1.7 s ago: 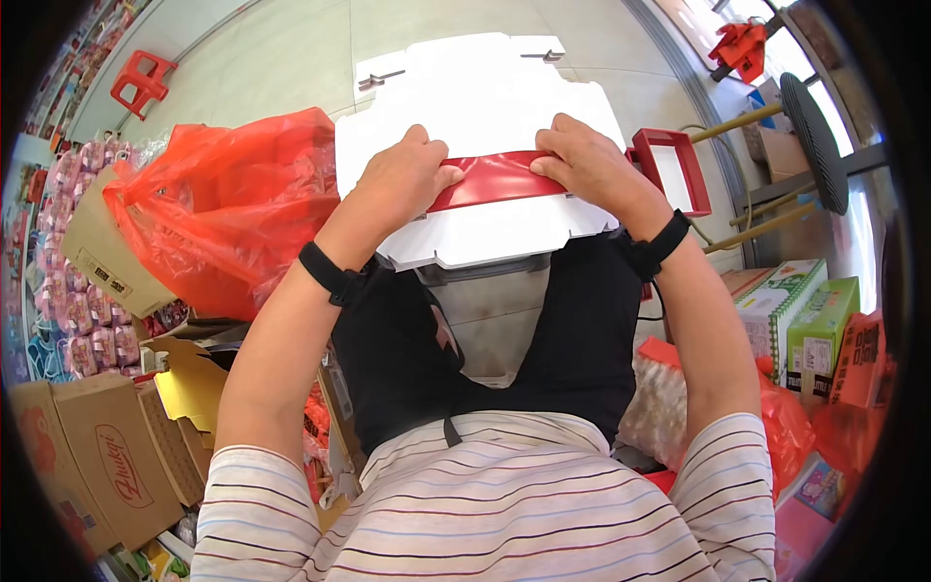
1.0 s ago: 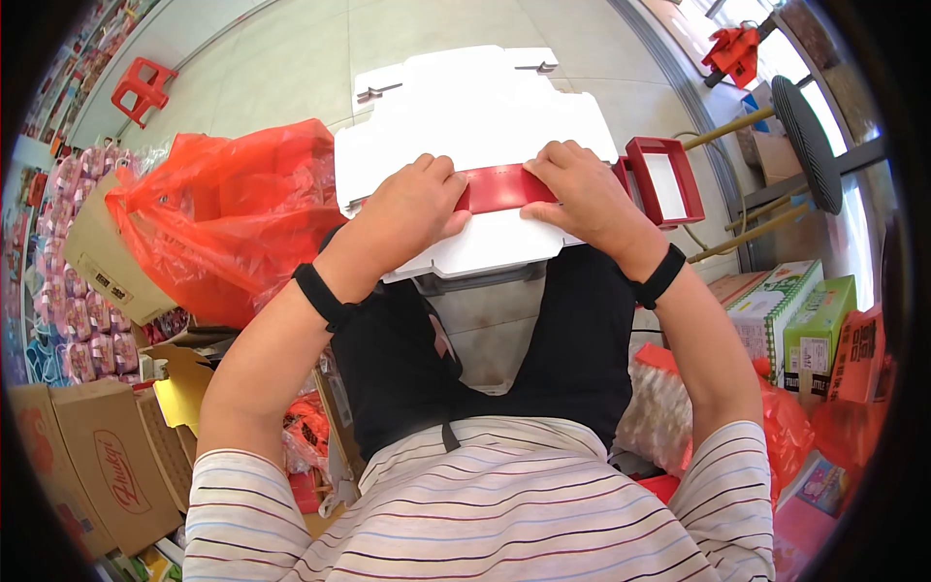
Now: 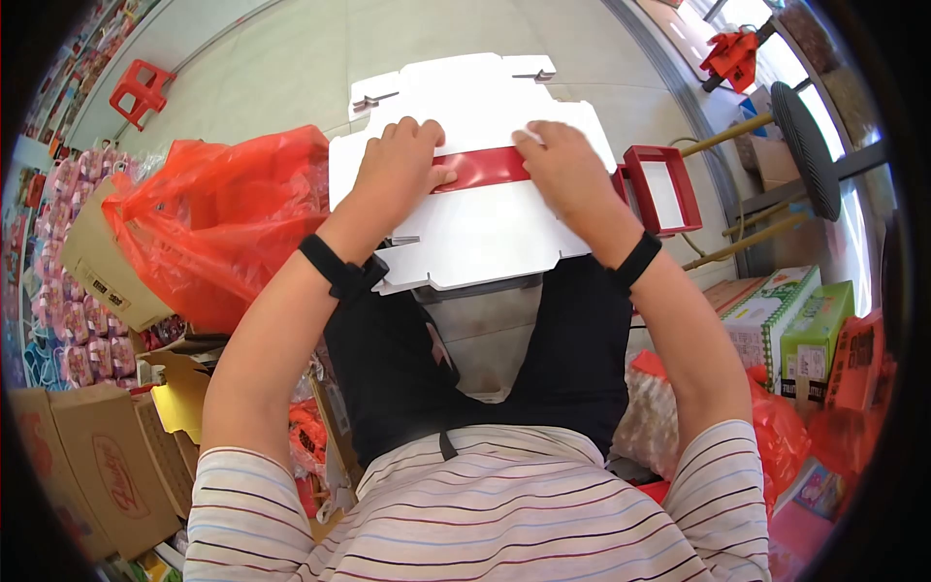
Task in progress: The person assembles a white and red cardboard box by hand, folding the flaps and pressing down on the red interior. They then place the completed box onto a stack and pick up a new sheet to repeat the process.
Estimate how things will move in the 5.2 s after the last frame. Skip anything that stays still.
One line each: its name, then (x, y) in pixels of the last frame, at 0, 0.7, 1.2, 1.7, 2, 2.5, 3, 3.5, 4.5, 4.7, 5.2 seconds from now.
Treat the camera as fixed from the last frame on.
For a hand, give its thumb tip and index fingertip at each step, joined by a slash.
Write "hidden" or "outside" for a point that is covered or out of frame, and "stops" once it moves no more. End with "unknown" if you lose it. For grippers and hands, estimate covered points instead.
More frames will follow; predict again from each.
white and red cardboard box blank: (468, 128) (474, 130) (470, 125) (483, 172) (475, 168) (466, 164) stops
left hand: (439, 168)/(432, 142) (434, 214)/(433, 180) (471, 176)/(472, 159) (381, 148)/(399, 148) (438, 220)/(462, 208) (425, 262)/(423, 239) (448, 221)/(432, 216) (441, 211)/(427, 213) (446, 214)/(426, 216) (444, 215)/(425, 215) (452, 232)/(434, 216)
right hand: (524, 162)/(518, 142) (544, 208)/(542, 171) (597, 192)/(611, 135) (557, 277)/(554, 269) (500, 281)/(495, 271) (514, 249)/(516, 237) (510, 214)/(533, 221) (511, 213)/(531, 217) (507, 209)/(532, 210) (508, 212)/(532, 212) (509, 217)/(530, 209)

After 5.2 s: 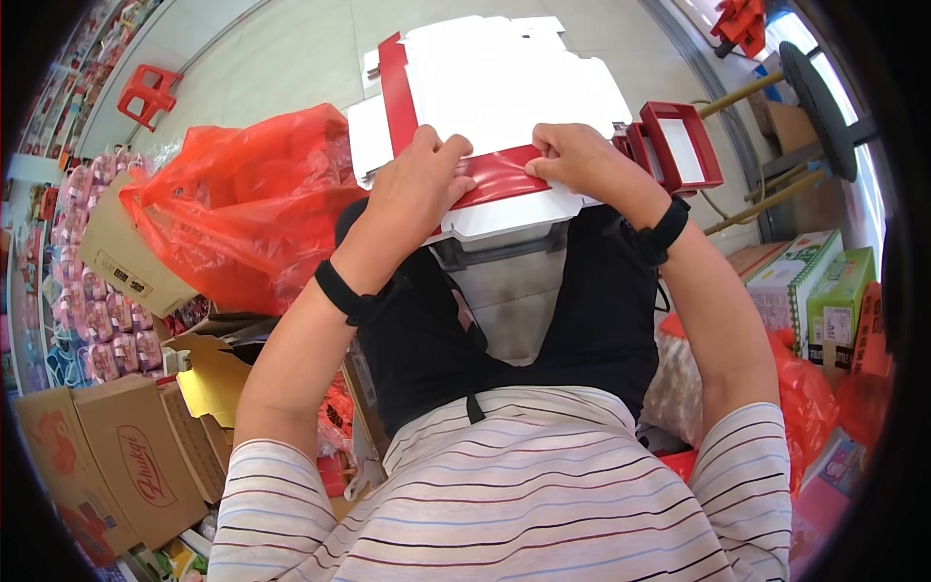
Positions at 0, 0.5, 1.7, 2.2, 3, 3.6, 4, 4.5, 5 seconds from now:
white and red cardboard box blank: (483, 113) (485, 105) (482, 90) (470, 90) (484, 78) (498, 143) (488, 133) (490, 112) (492, 110)
left hand: (474, 181)/(455, 167) (471, 195)/(466, 176) (471, 184)/(476, 148) (502, 208)/(496, 157) (469, 148)/(477, 132) (396, 108)/(412, 97) (408, 191)/(404, 176) (463, 181)/(449, 173) (469, 156)/(447, 159)
right hand: (530, 166)/(550, 158) (532, 186)/(536, 163) (492, 199)/(487, 157) (524, 192)/(516, 151) (632, 148)/(614, 110) (557, 222)/(549, 216) (547, 225)/(534, 210) (546, 172)/(554, 167) (539, 157)/(555, 151)

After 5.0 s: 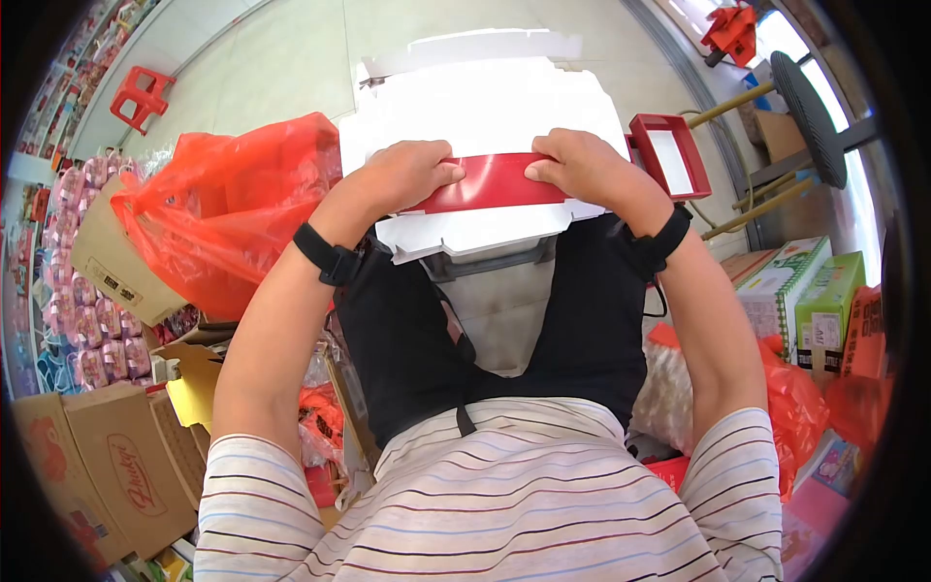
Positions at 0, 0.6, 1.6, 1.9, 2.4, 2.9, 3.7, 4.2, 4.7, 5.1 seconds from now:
left hand: (460, 171)/(438, 173) (468, 169)/(440, 183) (471, 182)/(441, 191) (463, 179)/(438, 181) (453, 181)/(422, 177) (442, 208)/(445, 169) (446, 165)/(443, 152) (479, 198)/(494, 159) (445, 217)/(444, 173) (482, 172)/(493, 147)
right hand: (529, 172)/(545, 166) (528, 171)/(539, 167) (535, 176)/(545, 172) (532, 176)/(549, 172) (533, 181)/(545, 160) (548, 197)/(543, 167) (547, 160)/(535, 147) (505, 215)/(500, 170) (553, 211)/(550, 170) (612, 180)/(595, 148)

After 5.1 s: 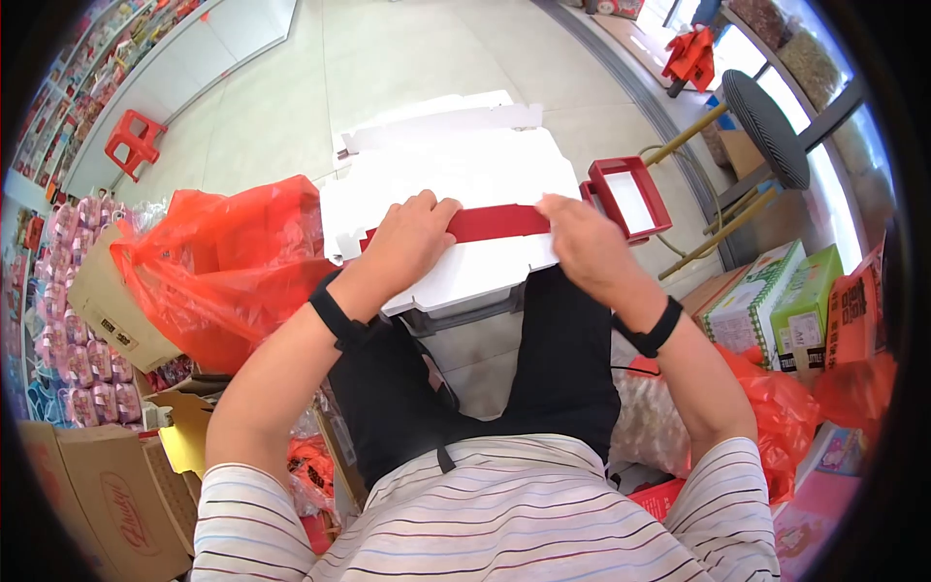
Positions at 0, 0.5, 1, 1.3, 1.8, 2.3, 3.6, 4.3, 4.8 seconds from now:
white and red cardboard box blank: (454, 180) (463, 206) (436, 206) (433, 207) (441, 178) (449, 174) (447, 175) (446, 159) (447, 157)
left hand: (446, 234)/(455, 211) (374, 209)/(390, 204) (410, 272)/(394, 266) (368, 285)/(357, 278) (427, 253)/(415, 244) (425, 227)/(405, 239) (432, 250)/(428, 218) (425, 222)/(422, 214) (421, 208)/(416, 180)
right hand: (562, 231)/(544, 203) (534, 267)/(526, 260) (496, 297)/(484, 283) (490, 291)/(487, 280) (476, 247)/(486, 238) (484, 229)/(502, 226) (486, 237)/(491, 216) (485, 213)/(496, 209) (492, 210)/(486, 189)

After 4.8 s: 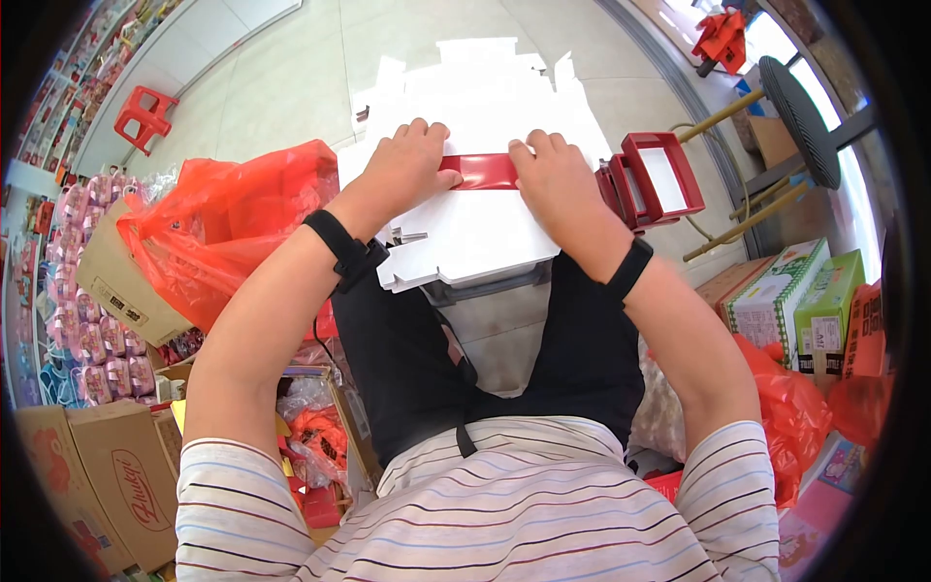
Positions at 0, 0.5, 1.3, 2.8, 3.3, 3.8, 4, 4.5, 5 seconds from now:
white and red cardboard box blank: (477, 119) (483, 115) (475, 117) (474, 192) (483, 201) (478, 207) (478, 210) stops
left hand: (448, 173)/(442, 143) (465, 226)/(463, 181) (443, 203)/(434, 172) (385, 247)/(374, 217) (406, 243)/(429, 210) (414, 251)/(410, 206) (410, 244)/(407, 206) (407, 287)/(428, 235) (443, 285)/(427, 260)
right hand: (525, 178)/(519, 155) (495, 230)/(496, 190) (513, 228)/(519, 187) (562, 203)/(575, 174) (570, 222)/(553, 196) (566, 261)/(542, 213) (568, 263)/(542, 212) (558, 269)/(538, 220) (537, 255)/(540, 253)

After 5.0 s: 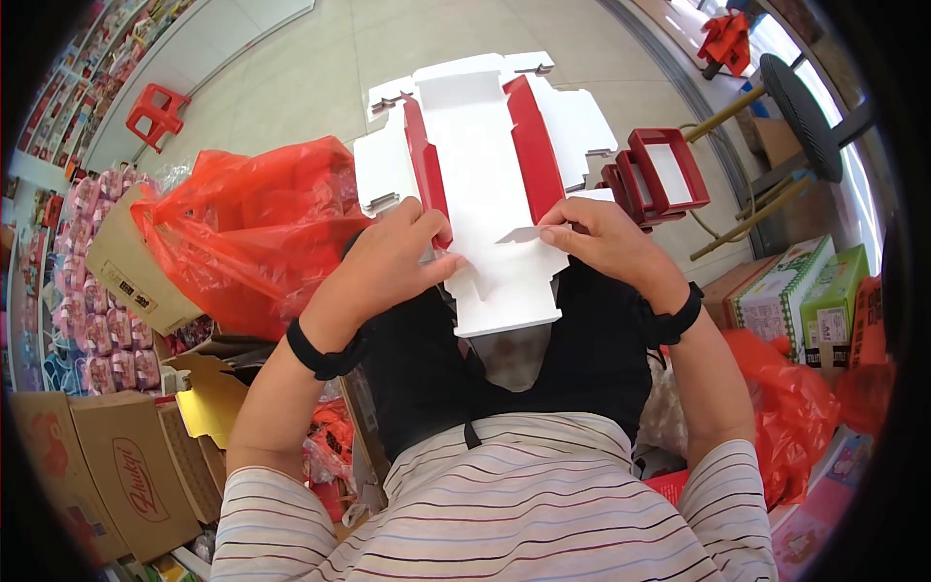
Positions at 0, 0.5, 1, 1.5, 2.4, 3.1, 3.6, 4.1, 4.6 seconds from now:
white and red cardboard box blank: (486, 196) (494, 181) (497, 180) (500, 177) (497, 165) (509, 157) (501, 158) (499, 145) (498, 143)
left hand: (455, 264)/(440, 239) (475, 222)/(457, 219) (471, 210)/(459, 199) (488, 212)/(483, 208) (450, 264)/(453, 230) (465, 225)/(501, 201) (461, 236)/(495, 209) (476, 206)/(468, 162) (476, 204)/(476, 163)
right hand: (546, 235)/(549, 235) (537, 208)/(551, 217) (533, 218)/(547, 216) (564, 222)/(550, 212) (544, 210)/(552, 213) (553, 215)/(560, 215) (557, 237)/(546, 213) (536, 202)/(557, 208) (533, 204)/(546, 152)

